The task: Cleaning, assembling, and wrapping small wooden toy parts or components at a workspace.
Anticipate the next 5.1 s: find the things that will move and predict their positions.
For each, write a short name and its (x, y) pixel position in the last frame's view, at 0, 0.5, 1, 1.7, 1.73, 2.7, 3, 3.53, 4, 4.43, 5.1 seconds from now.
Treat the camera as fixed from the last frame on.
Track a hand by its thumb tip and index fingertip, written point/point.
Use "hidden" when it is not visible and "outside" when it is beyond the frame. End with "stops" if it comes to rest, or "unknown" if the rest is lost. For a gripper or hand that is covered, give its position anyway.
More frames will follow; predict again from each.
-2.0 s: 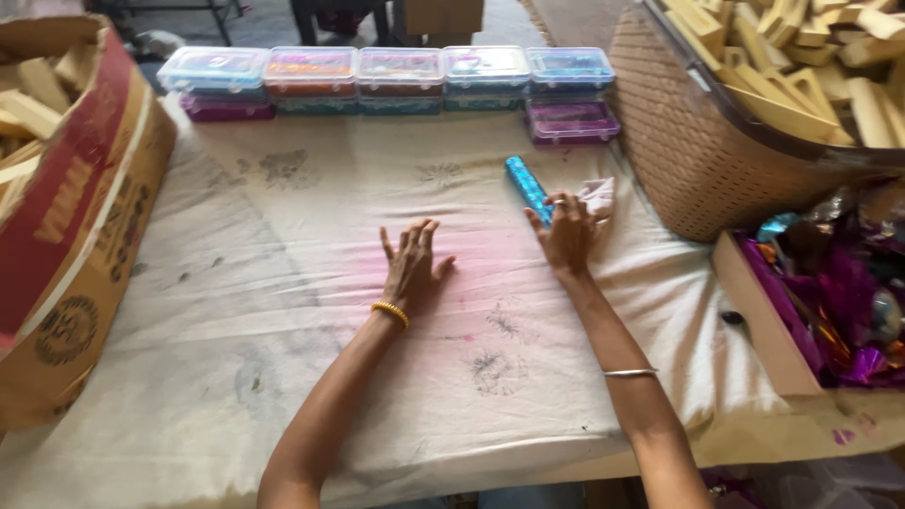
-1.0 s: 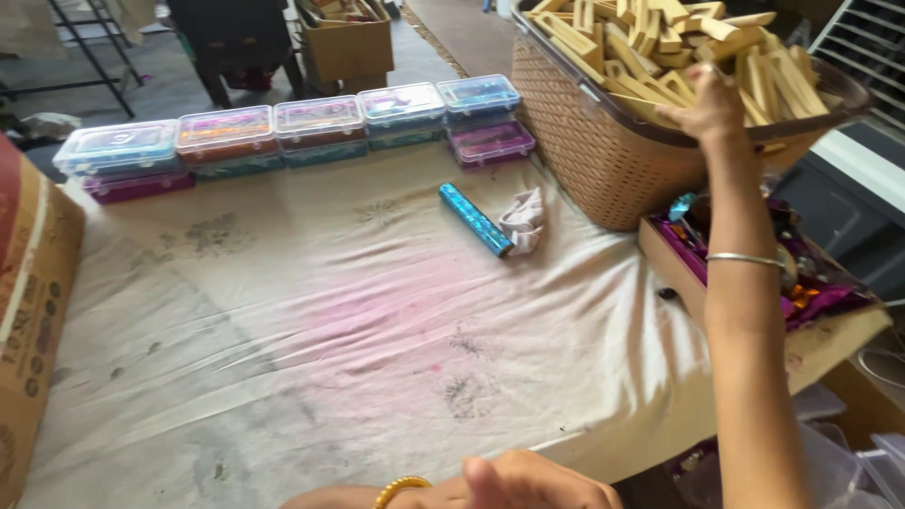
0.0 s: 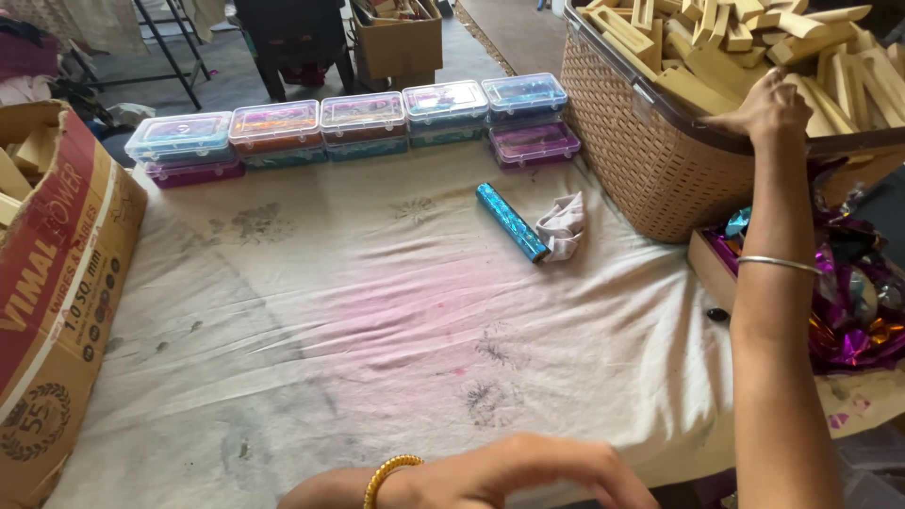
slotted wooden block: hidden (716, 49) (594, 110) (442, 268) (441, 277) (413, 260) (412, 261) (420, 259) (445, 265) stops
slotted wooden block: hidden (748, 25) (624, 132) (446, 242) (441, 249) (434, 237) (445, 224) stops
small white cloth: (561, 226) (561, 226) (561, 226) (561, 226) (561, 226) (561, 226) (561, 226) (540, 212) (445, 218) (422, 255) (434, 251)
left hand: outside outside (508, 310)/(510, 290) (443, 274)/(427, 247) (444, 276)/(432, 250) (414, 281)/(393, 247) (417, 281)/(396, 257) (420, 283)/(400, 263) (439, 287)/(421, 273) (432, 279)/(417, 256) (426, 285)/(422, 260)
right hand: (703, 117)/(786, 73) (715, 76)/(792, 29) (604, 142)/(643, 105) (449, 255)/(451, 239) (450, 256)/(449, 240) (455, 270)/(450, 250) (506, 221)/(506, 208) (553, 218)/(548, 206) (489, 232)/(471, 221) (469, 256)/(461, 251) (476, 254)/(471, 248)

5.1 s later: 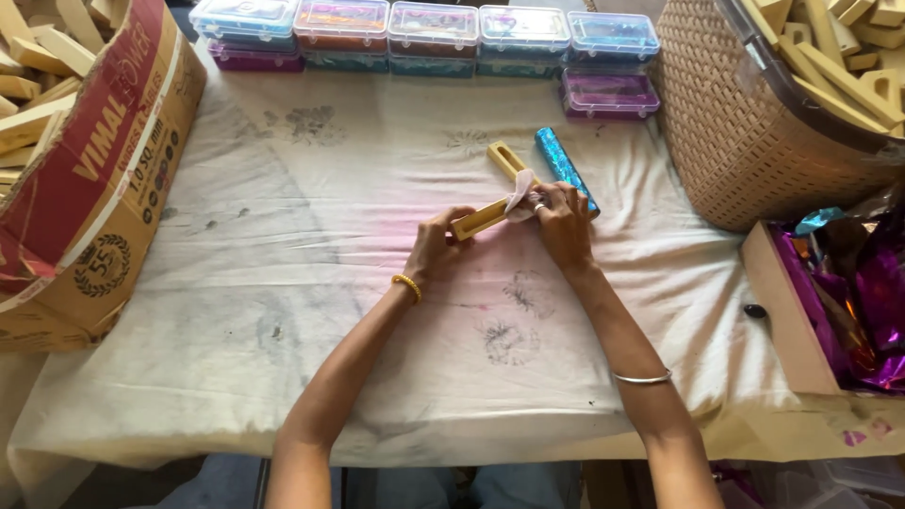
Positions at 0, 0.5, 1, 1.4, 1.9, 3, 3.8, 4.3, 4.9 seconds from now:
slotted wooden block: (488, 216) (493, 199) (478, 203) (478, 204) (491, 201) (473, 207) (487, 203) (470, 222) (499, 210)
small white cloth: (523, 195) (462, 201) (503, 195) (505, 193) (467, 189) (495, 196) (475, 198) (460, 203) (458, 212)
left hand: (471, 234)/(473, 207) (469, 225)/(464, 197) (472, 226)/(465, 194) (463, 209)/(460, 190) (455, 203)/(460, 191) (450, 200)/(460, 196) (451, 202)/(457, 198) (463, 207)/(462, 209) (462, 214)/(457, 188)
right hand: (530, 212)/(525, 205) (477, 219)/(478, 205) (510, 203)/(507, 192) (508, 204)/(505, 193) (479, 211)/(467, 203) (503, 204)/(497, 196) (483, 218)/(477, 205) (482, 215)/(472, 188) (473, 221)/(463, 202)

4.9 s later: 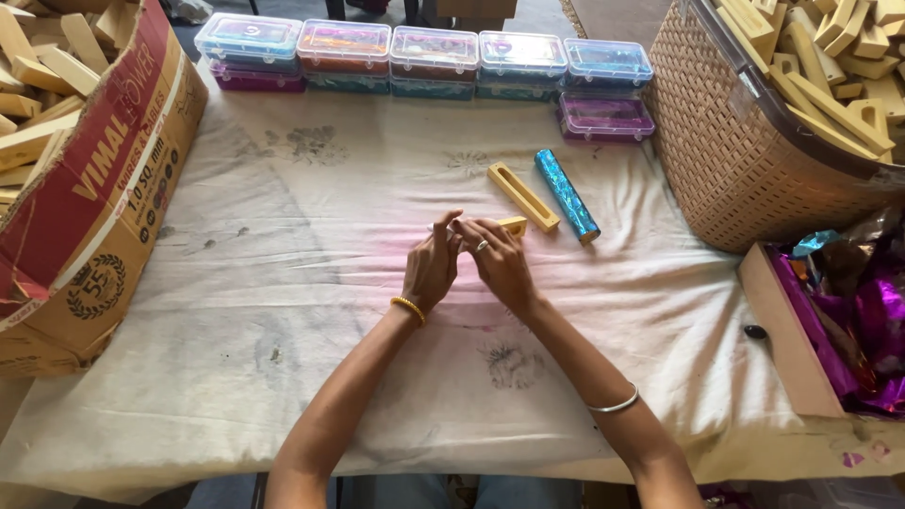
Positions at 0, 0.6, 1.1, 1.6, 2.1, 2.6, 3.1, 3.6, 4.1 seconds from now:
slotted wooden block: (495, 228) (497, 219) (504, 219) (489, 235) (480, 243) (491, 228) (484, 222) (463, 234) (489, 225)
small white cloth: (455, 229) (455, 227) (460, 237) (498, 215) (491, 224) (492, 236) (493, 247) (482, 220) (458, 236)
left hand: (459, 231)/(454, 206) (459, 232)/(454, 209) (465, 242)/(458, 216) (470, 244)/(472, 237) (465, 242)/(474, 225) (463, 245)/(476, 222) (453, 242)/(461, 205) (455, 249)/(448, 203) (470, 232)/(448, 204)
right hand: (469, 239)/(459, 219) (478, 230)/(467, 213) (471, 242)/(461, 222) (510, 217)/(506, 214) (496, 223)/(488, 223) (469, 247)/(463, 238) (455, 251)/(448, 231) (487, 230)/(482, 206) (467, 246)/(461, 229)

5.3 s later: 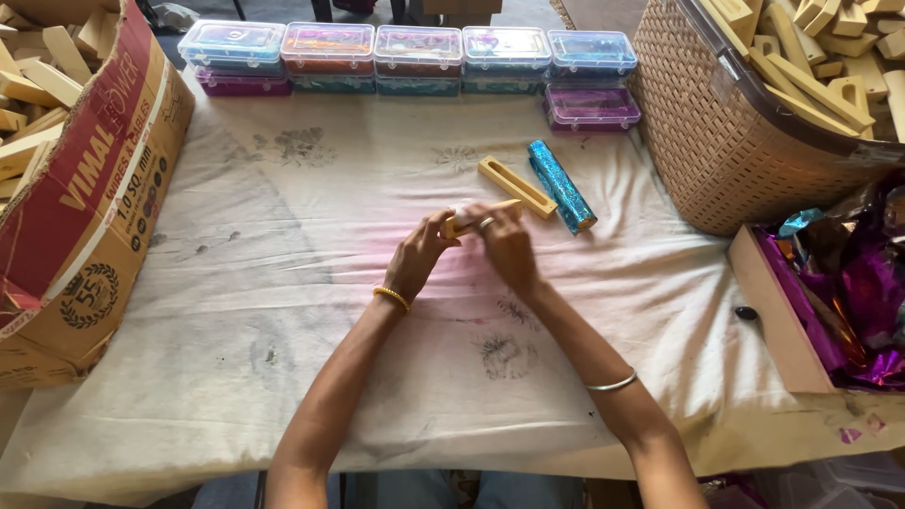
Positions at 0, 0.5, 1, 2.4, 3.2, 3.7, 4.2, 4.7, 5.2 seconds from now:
slotted wooden block: (478, 216) (473, 223) (474, 221) (475, 232) (461, 240) (464, 239) (466, 240) (431, 252) (468, 228)
small white cloth: (472, 215) (493, 214) (495, 206) (460, 222) (435, 242) (441, 241) (447, 237) (429, 238) (453, 226)
left hand: (457, 241)/(448, 210) (459, 242)/(451, 215) (457, 238)/(451, 219) (612, 329)/(630, 314) (752, 328)/(757, 317) (614, 487)/(628, 484) (572, 504)/(608, 493) (511, 266)/(512, 235) (444, 243)/(437, 213)
right hand: (474, 222)/(471, 207) (488, 218)/(486, 203) (500, 215)/(506, 199) (479, 232)/(476, 212) (454, 249)/(439, 235) (462, 247)/(446, 231) (464, 247)/(451, 229) (457, 244)/(447, 225) (459, 233)/(461, 216)

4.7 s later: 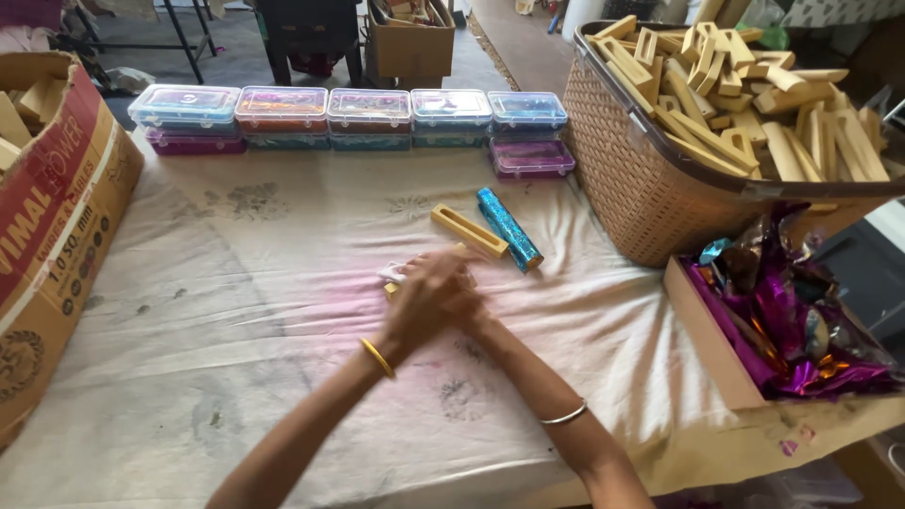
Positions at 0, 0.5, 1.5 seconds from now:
slotted wooden block: (396, 288) (431, 263) (433, 257)
small white cloth: (393, 274) (417, 261) (417, 244)
left hand: (473, 297)/(471, 267) (409, 279)/(400, 249) (414, 279)/(399, 250)
right hand: (421, 279)/(410, 261) (423, 268)/(423, 251) (435, 262)/(434, 245)

